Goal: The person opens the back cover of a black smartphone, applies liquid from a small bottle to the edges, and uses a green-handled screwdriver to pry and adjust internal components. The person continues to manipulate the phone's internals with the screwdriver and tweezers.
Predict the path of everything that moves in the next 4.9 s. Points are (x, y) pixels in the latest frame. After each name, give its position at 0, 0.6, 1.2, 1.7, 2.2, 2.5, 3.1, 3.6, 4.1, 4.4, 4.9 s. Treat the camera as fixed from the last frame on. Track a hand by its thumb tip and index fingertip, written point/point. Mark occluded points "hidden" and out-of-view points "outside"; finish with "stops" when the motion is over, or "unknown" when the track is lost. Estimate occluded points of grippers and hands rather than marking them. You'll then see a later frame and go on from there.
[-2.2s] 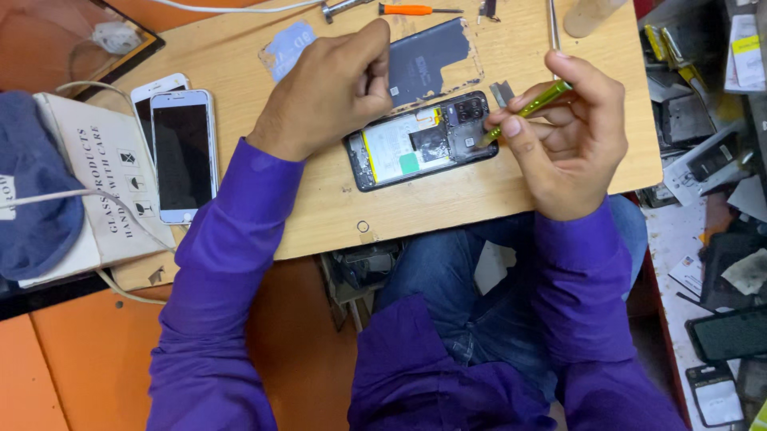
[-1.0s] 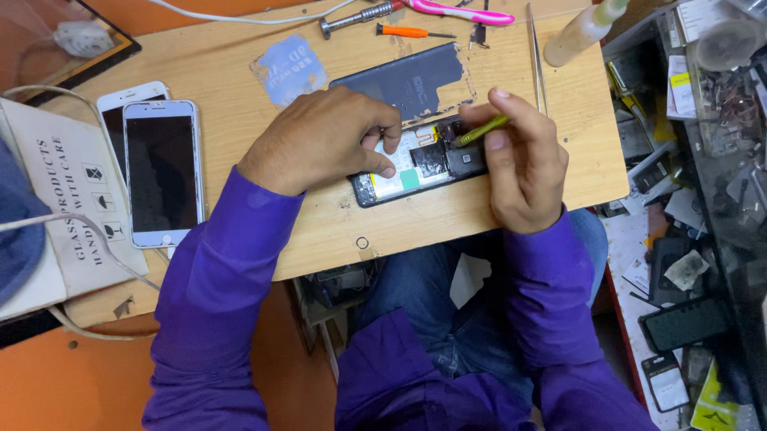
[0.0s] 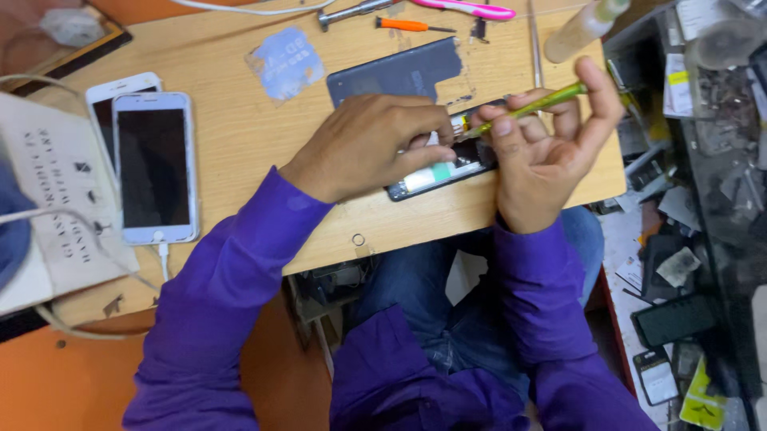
green-handled screwdriver: (523, 110) (511, 121) (440, 161) (411, 185) (424, 175) (427, 172) (405, 189) (434, 172) (492, 132) (485, 137) (433, 161)
left hand: (448, 159)/(435, 140) (409, 134)/(394, 114) (395, 178)/(384, 145) (396, 177)/(384, 143) (399, 175)/(387, 142) (397, 174)/(385, 142) (397, 172)/(386, 141) (398, 166)/(392, 145) (419, 171)/(407, 157) (391, 97)/(383, 94) (398, 163)/(391, 145)
right hand: (504, 110)/(595, 67) (490, 135)/(574, 85) (426, 179)/(454, 131) (416, 192)/(421, 166) (433, 172)/(443, 149) (429, 174)/(441, 147) (419, 177)/(411, 161) (421, 179)/(447, 144) (469, 140)/(550, 103) (460, 147)/(532, 106) (417, 177)/(438, 131)

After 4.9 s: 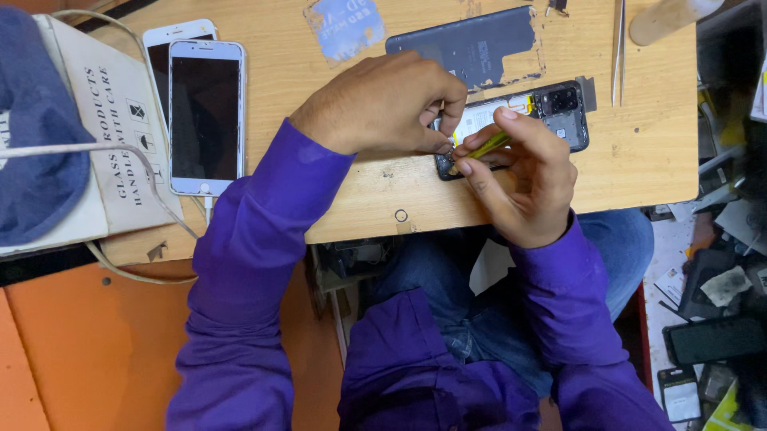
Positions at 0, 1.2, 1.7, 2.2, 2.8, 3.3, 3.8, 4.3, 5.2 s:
green-handled screwdriver: (489, 145) (453, 173) (455, 170) (449, 170) (457, 170) (450, 164) (455, 166) (455, 175) (467, 162)
left hand: (445, 144)/(440, 125) (441, 147)/(441, 121) (444, 148)/(441, 122) (441, 146)/(441, 121) (445, 147)/(441, 118) (437, 149)/(437, 131) (439, 159)/(437, 133) (437, 165)/(431, 135) (435, 157)/(435, 135)
right hand: (465, 161)/(504, 113) (457, 177)/(463, 163) (459, 179)/(466, 157) (449, 176)/(453, 157) (451, 173)/(463, 149) (445, 171)/(451, 138) (453, 174)/(454, 148) (445, 192)/(456, 160) (456, 174)/(479, 141)

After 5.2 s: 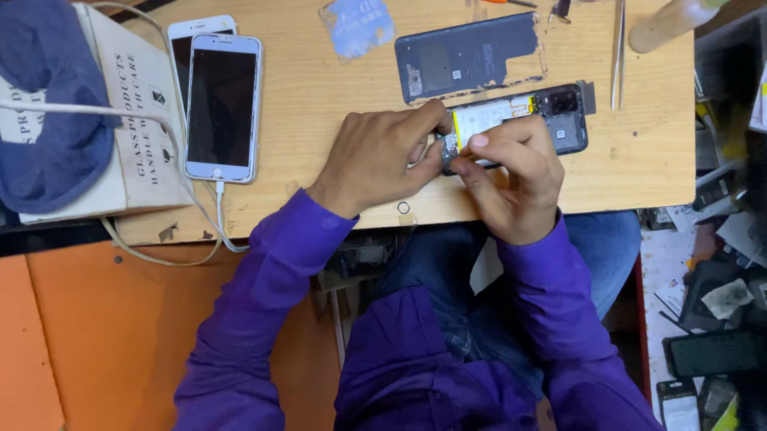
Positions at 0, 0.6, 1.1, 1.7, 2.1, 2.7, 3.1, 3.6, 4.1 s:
green-handled screwdriver: (466, 153) (555, 109) (550, 104) (542, 116) (499, 116) (461, 137) (454, 129) (472, 121) (468, 126)
left hand: (437, 151)/(437, 130) (439, 155)/(444, 138) (461, 156)/(454, 144) (465, 50)/(455, 41) (459, 64)/(439, 48) (452, 91)/(428, 72) (448, 105)/(432, 83) (447, 121)/(422, 89) (447, 112)/(428, 89)
right hand: (456, 166)/(477, 132) (529, 115)/(624, 76) (543, 105)/(622, 45) (522, 120)/(601, 78) (484, 130)/(534, 86) (478, 139)/(469, 113) (459, 131)/(457, 106) (472, 130)/(477, 102) (463, 136)/(471, 103)

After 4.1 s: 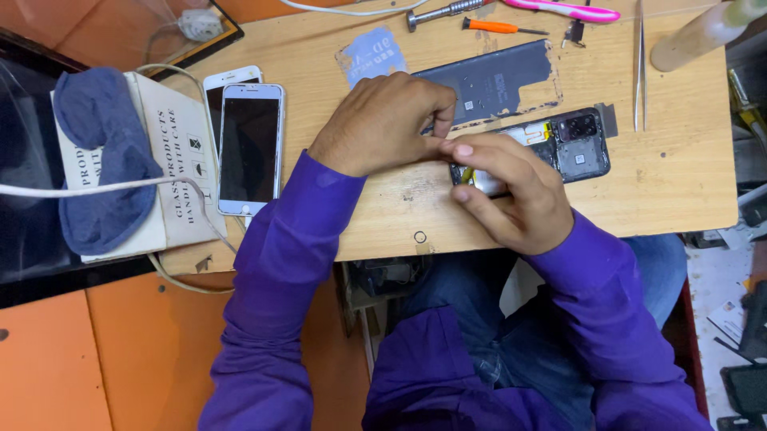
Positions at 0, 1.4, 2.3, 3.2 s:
green-handled screwdriver: (466, 174) (481, 170) (569, 119) (472, 150)
left hand: (451, 154)/(432, 133) (453, 158)/(437, 136) (467, 136)/(462, 122) (461, 145)/(455, 131)
right hand: (464, 181)/(466, 155) (464, 183)/(479, 145) (527, 133)/(622, 90) (467, 162)/(481, 125)

